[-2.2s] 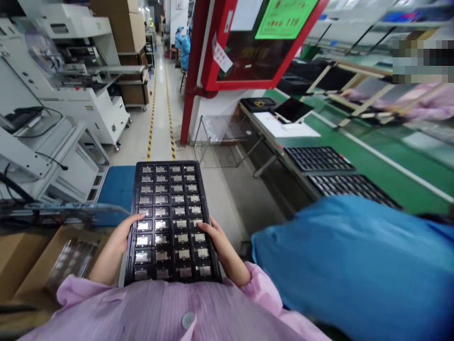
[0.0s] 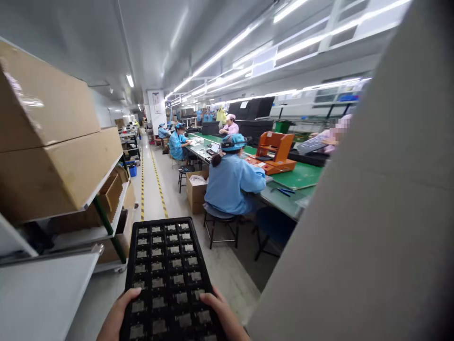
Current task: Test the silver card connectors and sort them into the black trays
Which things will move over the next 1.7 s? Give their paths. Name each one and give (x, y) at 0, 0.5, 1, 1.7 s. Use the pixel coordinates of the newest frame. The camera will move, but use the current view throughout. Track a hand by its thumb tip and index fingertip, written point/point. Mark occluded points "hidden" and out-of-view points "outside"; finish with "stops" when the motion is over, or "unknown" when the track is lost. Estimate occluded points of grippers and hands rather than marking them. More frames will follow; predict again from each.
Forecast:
black tray of silver card connectors: (167, 281) (165, 187) (168, 165) (169, 150)
left hand: (143, 291)/(151, 289) (156, 185)/(158, 187) (162, 164)/(163, 167) (166, 149)/(166, 151)
right hand: (201, 299)/(193, 284) (177, 187)/(177, 187) (175, 164)/(175, 165) (174, 149)/(175, 150)

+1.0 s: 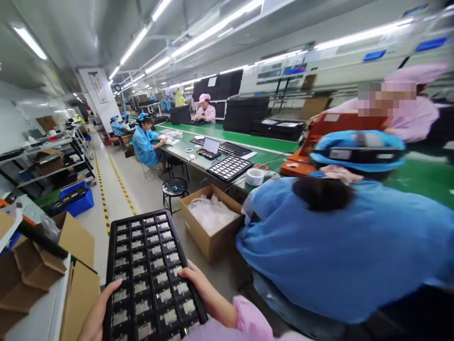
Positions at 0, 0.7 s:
black tray of silver card connectors: (150, 277) (133, 169)
left hand: (128, 279)/(134, 280) (126, 168)/(128, 171)
right hand: (180, 272)/(175, 263) (145, 166)/(145, 167)

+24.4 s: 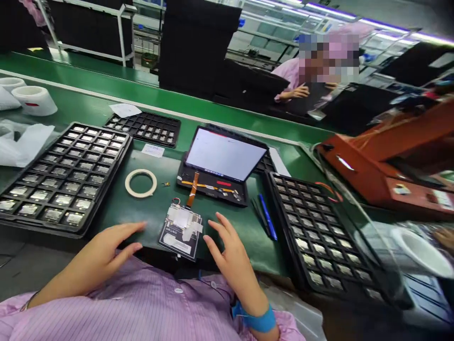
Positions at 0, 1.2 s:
thin white tape roll: (140, 183) (174, 144)
left hand: (137, 242)/(144, 224) (178, 155)/(176, 153)
right hand: (208, 234)/(208, 221) (210, 221)/(209, 208)

